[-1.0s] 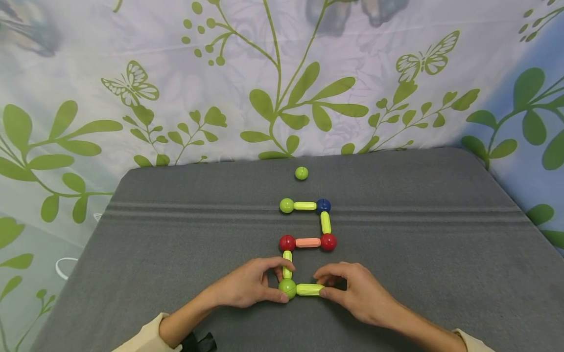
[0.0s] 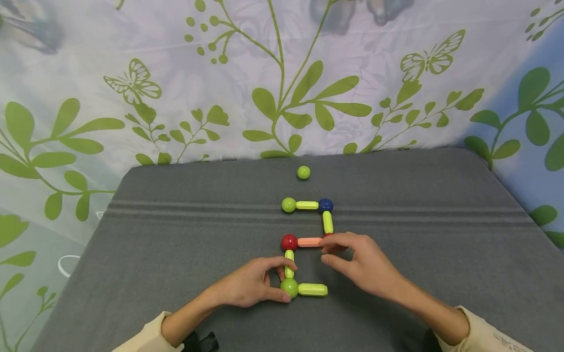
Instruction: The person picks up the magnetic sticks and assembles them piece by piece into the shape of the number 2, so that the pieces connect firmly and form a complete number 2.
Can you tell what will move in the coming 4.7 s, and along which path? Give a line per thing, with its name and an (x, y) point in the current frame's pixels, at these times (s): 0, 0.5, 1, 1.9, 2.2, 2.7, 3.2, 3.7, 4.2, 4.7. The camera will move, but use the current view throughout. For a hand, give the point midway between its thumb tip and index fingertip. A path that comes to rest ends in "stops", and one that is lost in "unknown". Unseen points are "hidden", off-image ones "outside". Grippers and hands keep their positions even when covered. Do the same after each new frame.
green magnetic ball: (303, 172) (303, 172) (303, 172) (304, 177) (305, 178) (305, 178) (304, 176) (312, 191) (325, 230) (337, 267)
right hand: (324, 256) (313, 193) (308, 171) (308, 176) (309, 177) (309, 176) (308, 175) (319, 192) (330, 232) (341, 269)

